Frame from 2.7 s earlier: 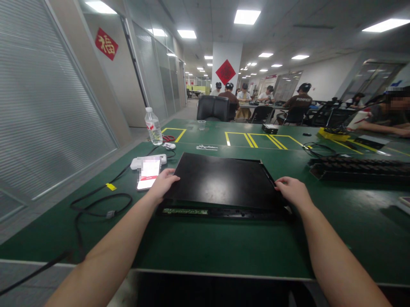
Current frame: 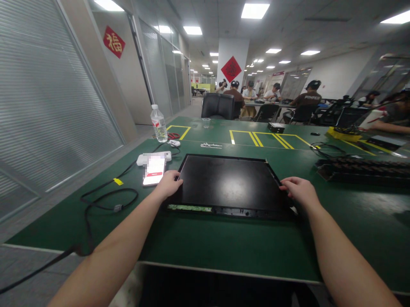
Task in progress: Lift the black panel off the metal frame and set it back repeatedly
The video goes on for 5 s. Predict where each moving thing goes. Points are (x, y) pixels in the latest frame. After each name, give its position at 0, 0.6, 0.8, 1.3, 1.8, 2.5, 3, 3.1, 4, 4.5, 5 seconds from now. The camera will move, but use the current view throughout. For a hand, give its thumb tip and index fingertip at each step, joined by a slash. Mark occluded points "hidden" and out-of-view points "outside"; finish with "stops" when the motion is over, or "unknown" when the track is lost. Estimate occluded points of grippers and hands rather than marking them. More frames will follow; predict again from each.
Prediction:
left hand: (183, 181)/(183, 181) (182, 181)/(184, 179) (182, 181)/(183, 177) (188, 185)/(186, 174) (179, 180)/(181, 174) (179, 182)/(182, 174) (175, 180)/(177, 183) (175, 180)/(177, 182) (180, 172)/(177, 169) (180, 170)/(178, 166) (184, 172)/(181, 165)

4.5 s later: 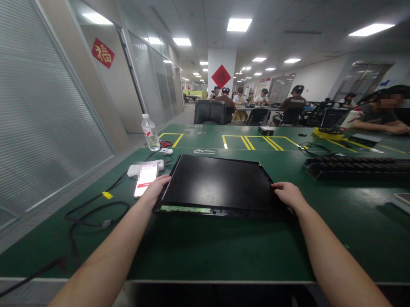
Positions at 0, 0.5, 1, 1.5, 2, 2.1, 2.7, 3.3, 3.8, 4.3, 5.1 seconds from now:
flat black panel: (220, 182) (221, 182) (221, 181) (221, 181) (222, 182) (222, 182) (222, 182) (221, 182) (220, 180) (220, 180) (219, 172)
left hand: (172, 179)/(171, 175) (177, 181)/(174, 173) (179, 177)/(178, 175) (179, 176)/(180, 175) (180, 176)/(180, 176) (179, 177)/(181, 175) (179, 177)/(179, 176) (177, 182)/(180, 175) (174, 172)/(179, 171) (175, 178)/(178, 170) (165, 174)/(169, 164)
right hand: (277, 191)/(271, 187) (277, 192)/(271, 187) (279, 193)/(271, 187) (277, 192)/(271, 187) (279, 192)/(272, 189) (279, 192)/(272, 189) (279, 191)/(273, 190) (278, 190)/(273, 190) (277, 190)/(272, 190) (275, 189)/(271, 189) (276, 177)/(274, 174)

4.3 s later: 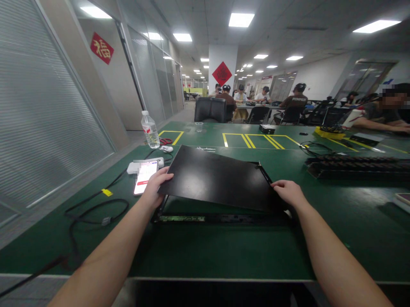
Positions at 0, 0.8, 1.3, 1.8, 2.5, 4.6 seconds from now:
flat black panel: (220, 178) (219, 170) (231, 170) (265, 168) (311, 166) (229, 175)
left hand: (175, 176)/(178, 168) (165, 172)/(169, 162) (168, 169)/(172, 167) (176, 171)/(178, 172) (184, 178)/(182, 176) (175, 177)/(178, 170)
right hand: (275, 188)/(271, 187) (277, 176)/(275, 173) (287, 176)/(281, 171) unknown

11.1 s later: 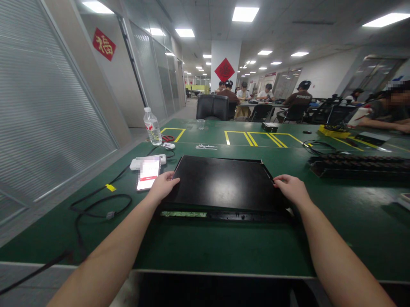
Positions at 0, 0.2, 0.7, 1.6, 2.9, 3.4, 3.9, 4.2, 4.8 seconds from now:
left hand: (180, 179)/(180, 175) (179, 179)/(180, 175) (177, 178)/(179, 173) (177, 179)/(178, 175) (178, 183)/(178, 183) (188, 190)/(186, 178) (196, 208)/(197, 202) stops

